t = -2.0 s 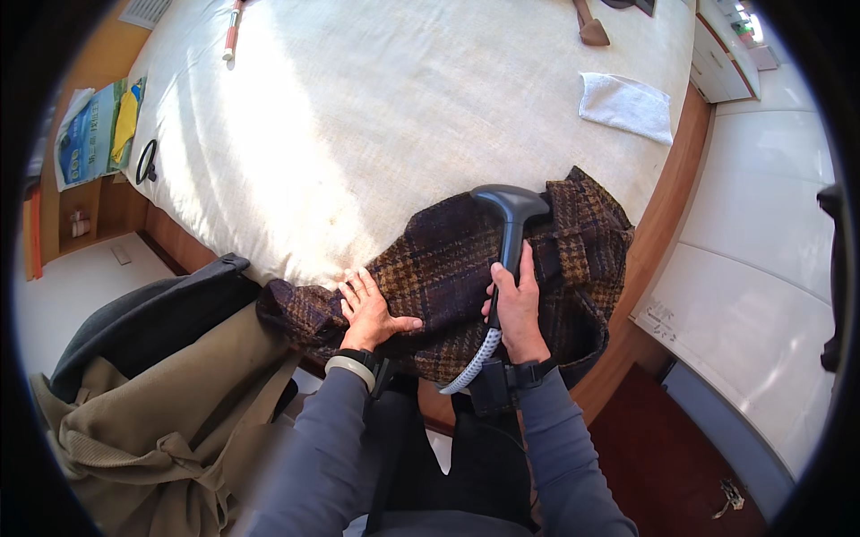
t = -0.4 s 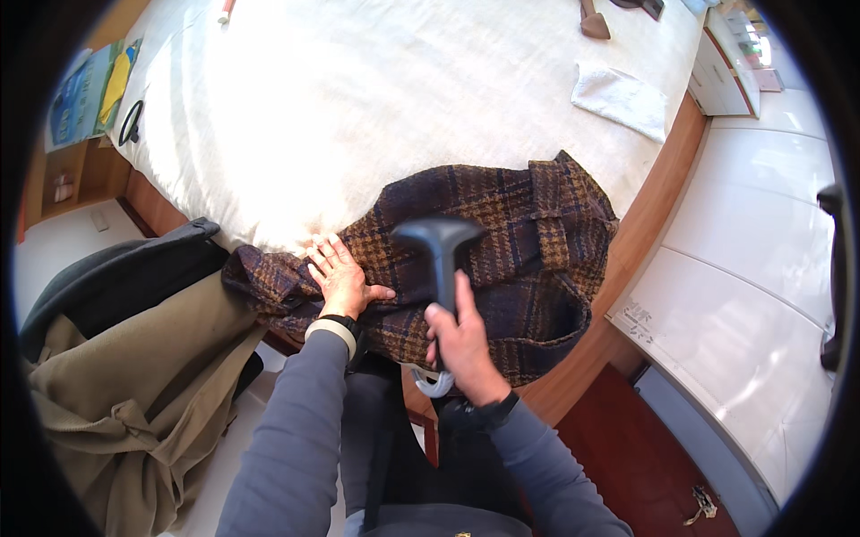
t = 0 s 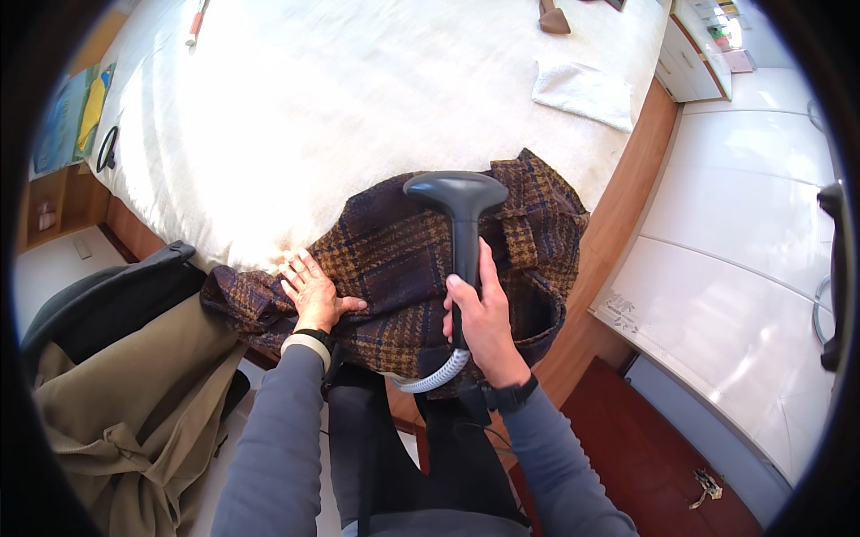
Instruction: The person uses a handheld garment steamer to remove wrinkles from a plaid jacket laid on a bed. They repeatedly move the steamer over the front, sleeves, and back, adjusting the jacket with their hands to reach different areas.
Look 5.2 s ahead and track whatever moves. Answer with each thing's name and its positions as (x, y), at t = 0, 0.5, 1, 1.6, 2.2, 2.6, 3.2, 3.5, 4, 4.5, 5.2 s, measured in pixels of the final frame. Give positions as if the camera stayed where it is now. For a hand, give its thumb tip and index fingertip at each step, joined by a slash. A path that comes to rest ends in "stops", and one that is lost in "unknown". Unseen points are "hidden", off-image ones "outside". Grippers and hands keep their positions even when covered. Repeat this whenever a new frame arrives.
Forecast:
black handheld garment steamer: (464, 222) (555, 208) (487, 201) (405, 280) (457, 270) (406, 227) (447, 237) (353, 274) (332, 316) (363, 323) (476, 290)
brown plaid jacket: (417, 268) (417, 268) (417, 268) (417, 268) (417, 268) (417, 268) (390, 279) (405, 277) (381, 289) (405, 276) (407, 284)
right hand: (454, 281)/(479, 239) (534, 237)/(538, 221) (471, 262)/(487, 225) (413, 336)/(431, 288) (444, 320)/(467, 285) (398, 277)/(425, 241) (426, 295)/(453, 259) (360, 317)/(384, 278) (348, 363)/(369, 315) (377, 369)/(397, 323) (450, 335)/(473, 303)

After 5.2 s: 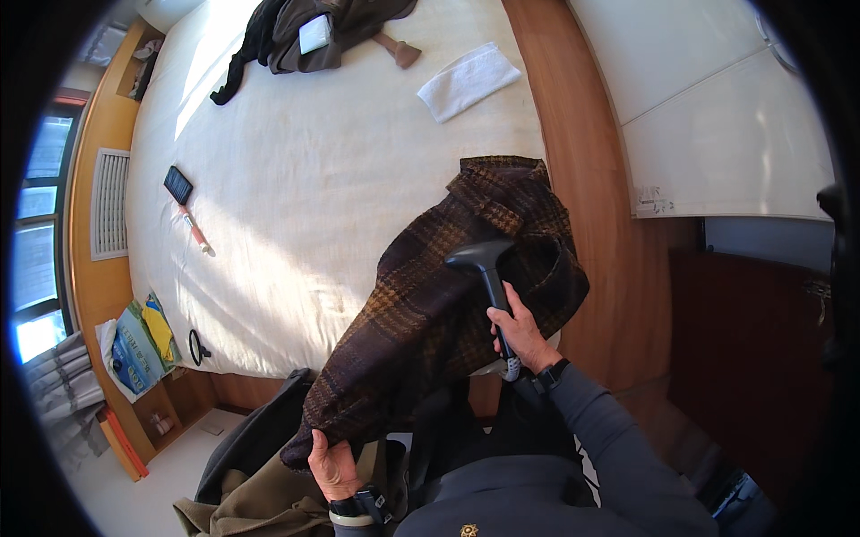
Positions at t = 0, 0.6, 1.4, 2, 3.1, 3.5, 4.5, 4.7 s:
black handheld garment steamer: (490, 275) (484, 300) (500, 212) (509, 213) (538, 280) (561, 279) (496, 317) (528, 326)
brown plaid jacket: (437, 302) (369, 277) (361, 254) stops
left hand: (312, 430)/(315, 405) (156, 356)/(168, 334) (395, 303)/(342, 284) (399, 302)/(338, 283) (410, 372)/(381, 361) (530, 391)/(503, 366) (574, 349)/(559, 349) (596, 347)/(581, 351)
right hand: (489, 315)/(499, 284) (498, 346)/(497, 308) (483, 240)/(486, 235) (491, 244)/(503, 229) (539, 309)/(538, 302) (566, 333)/(564, 316) (519, 225)/(509, 190) (487, 192)/(474, 156)

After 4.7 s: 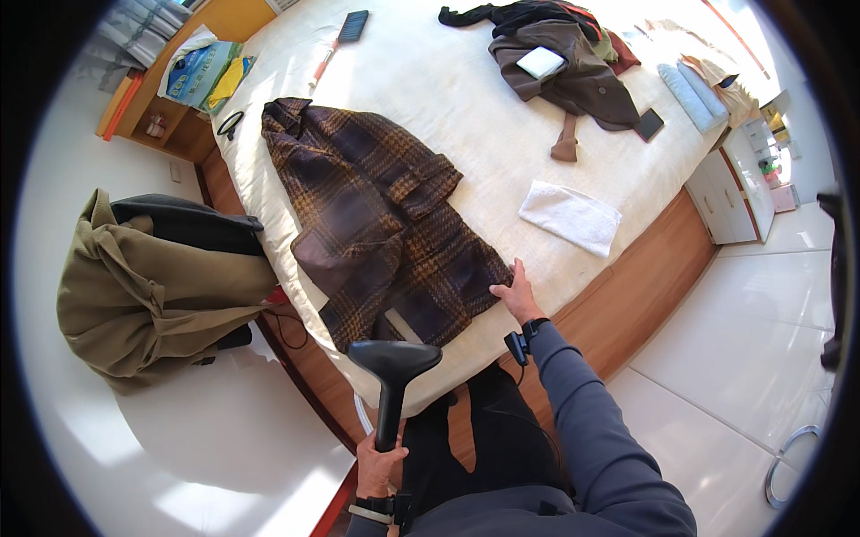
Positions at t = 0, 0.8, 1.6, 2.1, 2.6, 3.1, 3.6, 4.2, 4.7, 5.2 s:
black handheld garment steamer: (392, 384) (370, 382) (328, 422) (327, 412) (325, 423) (330, 426) (331, 419) (319, 432) (308, 441) (326, 433)
brown plaid jacket: (376, 215) (376, 215) (381, 234) (409, 216) (405, 215) (404, 210) (414, 220) (391, 227) (372, 253) (377, 252)
left hand: (407, 449)/(397, 438) (398, 451)/(387, 442) (369, 470)/(357, 463) (364, 465)/(354, 457) (368, 470)/(357, 462) (373, 471)/(363, 465) (372, 466)/(361, 459) (364, 475)/(353, 469) (360, 480)/(347, 474) (370, 476)/(359, 469)
right hand: (489, 290)/(514, 261) (550, 321)/(554, 313) (374, 347)/(364, 315) (515, 326)/(519, 307) (384, 272)/(373, 252) (401, 250)/(396, 224) (492, 301)/(490, 296) (396, 315)/(385, 271) (412, 404)/(405, 380) (333, 296)/(329, 274)

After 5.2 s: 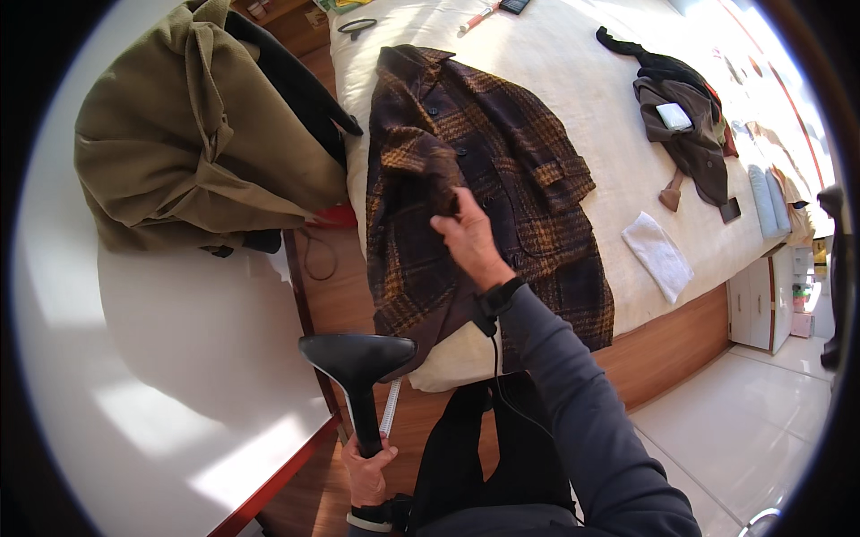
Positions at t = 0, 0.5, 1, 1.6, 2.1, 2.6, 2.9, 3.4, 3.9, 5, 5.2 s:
black handheld garment steamer: (357, 383) (400, 344) (408, 311) (395, 316) (399, 322) (387, 328) (384, 329) (384, 329) (388, 333) (375, 336) (371, 340)
brown plaid jacket: (484, 208) (468, 209) (466, 210) (466, 206) (457, 195) (441, 189) (436, 194) (443, 201) (465, 218) (463, 205) (445, 211)
left hand: (395, 448)/(383, 436) (415, 422)/(405, 411) (424, 394)/(414, 382) (417, 395)/(408, 383) (418, 397)/(408, 385) (415, 400)/(404, 389) (416, 400)/(405, 389) (414, 398)/(404, 388) (413, 398)/(403, 387) (409, 408)/(399, 397) (406, 411)/(396, 400)
right hand: (436, 229)/(440, 205) (533, 333)/(547, 311) (483, 289)/(480, 276) (499, 238)/(493, 226) (538, 229)/(540, 214) (517, 215)/(531, 190) (516, 202)/(520, 199) (546, 218)/(572, 189) (609, 368)/(607, 369) (586, 279)/(601, 264) (470, 327)/(487, 310)

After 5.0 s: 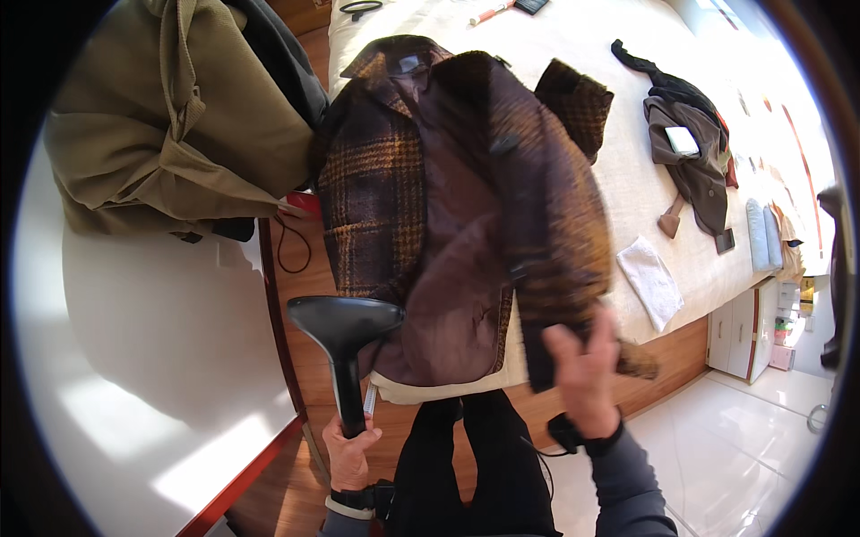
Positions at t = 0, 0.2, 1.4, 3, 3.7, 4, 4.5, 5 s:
black handheld garment steamer: (344, 349) (341, 352) (348, 343) (383, 355) (492, 328) (516, 249) (482, 208) (473, 198)
brown plaid jacket: (457, 215) (432, 216) (437, 231) (447, 228) (436, 223) stops
left hand: (378, 430)/(367, 417) (375, 432)/(364, 420) (371, 428)/(361, 413) (395, 435)/(387, 422) (467, 417)/(461, 388) (420, 347)/(400, 307) (429, 330)/(388, 272) (428, 329)/(391, 275)
right hand: (587, 313)/(603, 296) (449, 347)/(469, 328) (541, 439)/(538, 439) (435, 347)/(438, 317) (468, 374)/(469, 373) (489, 290)/(492, 297) (469, 250)/(474, 260) (467, 241)/(475, 250)

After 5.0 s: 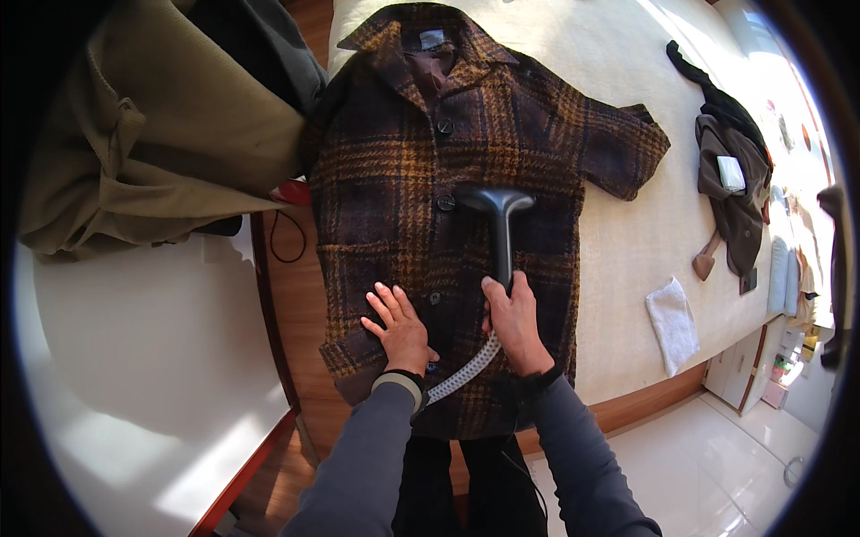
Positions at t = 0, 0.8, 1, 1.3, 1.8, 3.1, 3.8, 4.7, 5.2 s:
black handheld garment steamer: (499, 224) (536, 177) (524, 230) (512, 280) (524, 198) stops
left hand: (430, 352)/(393, 291) (430, 356)/(385, 290) (432, 358)/(383, 289) (429, 357)/(382, 289) (432, 357)/(384, 288) (505, 314)/(454, 274) unknown
right hand: (486, 276)/(494, 285) (512, 228)/(516, 240) (505, 302)/(509, 301) (493, 336)/(501, 337) (498, 244)/(508, 253) (631, 170)/(615, 180) (660, 181)/(674, 163) (630, 146)/(637, 139) (666, 245)/(676, 241)

